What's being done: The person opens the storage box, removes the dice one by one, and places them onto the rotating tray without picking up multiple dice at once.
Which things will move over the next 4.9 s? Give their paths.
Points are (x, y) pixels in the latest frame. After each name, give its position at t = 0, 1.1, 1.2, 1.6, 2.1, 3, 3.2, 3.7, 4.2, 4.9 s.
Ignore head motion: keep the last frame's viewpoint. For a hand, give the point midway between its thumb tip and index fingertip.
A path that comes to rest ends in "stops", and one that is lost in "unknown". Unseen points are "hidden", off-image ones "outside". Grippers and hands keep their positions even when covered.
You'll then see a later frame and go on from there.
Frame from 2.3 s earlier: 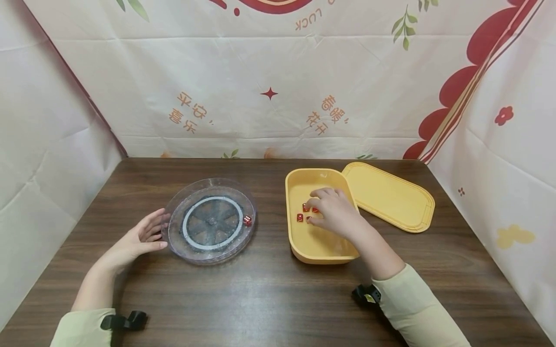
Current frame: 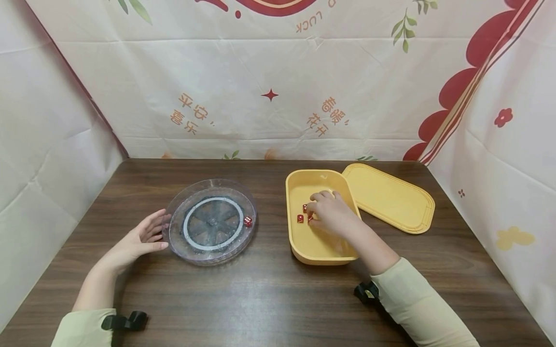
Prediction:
red die with white dots: (311, 218) (309, 207) (308, 206) (293, 205) (271, 207) (240, 217) (235, 219) (230, 221) (231, 225) (231, 229)
right hand: (318, 220) (314, 212) (311, 210) (302, 207) (281, 207) (249, 218) (243, 221) (238, 223) (235, 225) (248, 219)

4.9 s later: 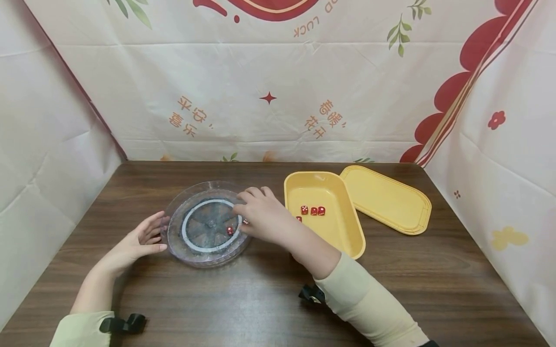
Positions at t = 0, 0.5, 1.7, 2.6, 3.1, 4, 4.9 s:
right hand: (246, 221) (258, 219) (294, 208) (306, 210) (306, 216) (306, 222) (308, 221)

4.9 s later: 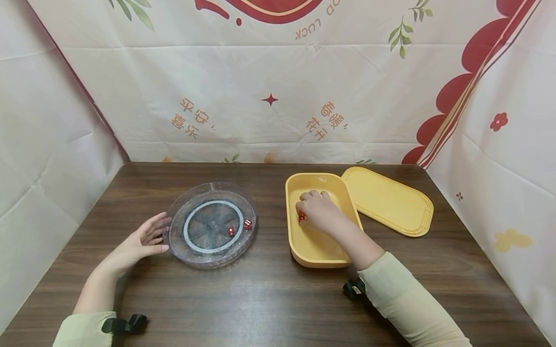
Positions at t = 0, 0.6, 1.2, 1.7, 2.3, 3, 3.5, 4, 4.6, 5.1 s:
red die with white dots: (301, 217) (302, 213) (296, 210) (288, 208) (268, 213) (246, 222) (241, 225) (239, 241) stops
right hand: (310, 222) (309, 217) (305, 212) (297, 210) (277, 213) (254, 223) (248, 226) (246, 227) (254, 225) (264, 222)

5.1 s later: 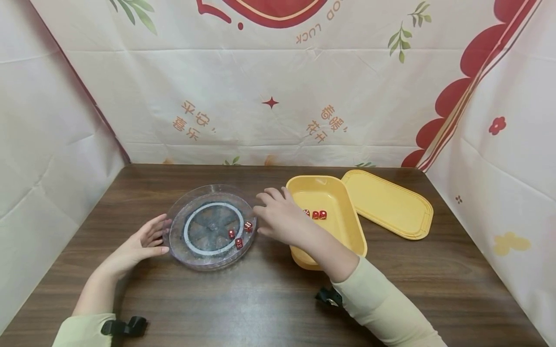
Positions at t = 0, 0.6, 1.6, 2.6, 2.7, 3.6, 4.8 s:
right hand: (265, 223) (278, 220) (306, 211) (314, 214) (314, 214) (314, 218) (315, 213)

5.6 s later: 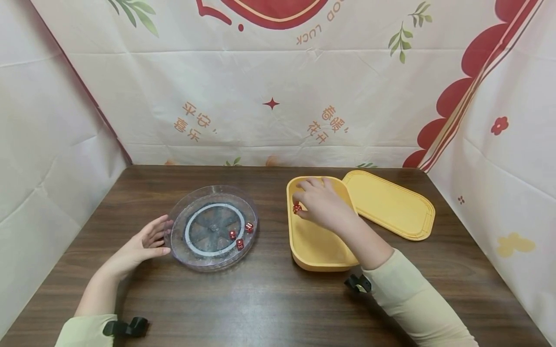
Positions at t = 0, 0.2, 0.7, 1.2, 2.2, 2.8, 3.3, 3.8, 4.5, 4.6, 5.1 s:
red die with white dots: (297, 207) (291, 208) (275, 213) (259, 217) (242, 225) (237, 233) stops
right hand: (305, 211) (300, 210) (285, 212) (267, 216) (249, 226) (249, 225) (250, 224) (259, 222) (274, 219) (277, 218) (289, 215)

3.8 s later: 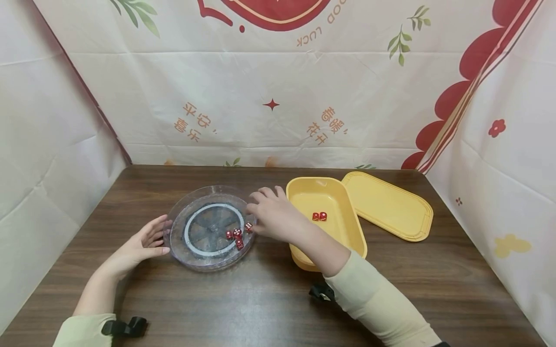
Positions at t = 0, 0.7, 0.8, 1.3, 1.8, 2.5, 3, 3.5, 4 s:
right hand: (259, 222) (274, 219) (276, 218) (289, 215) (300, 215) (316, 216) (321, 217) (322, 218) (324, 221)

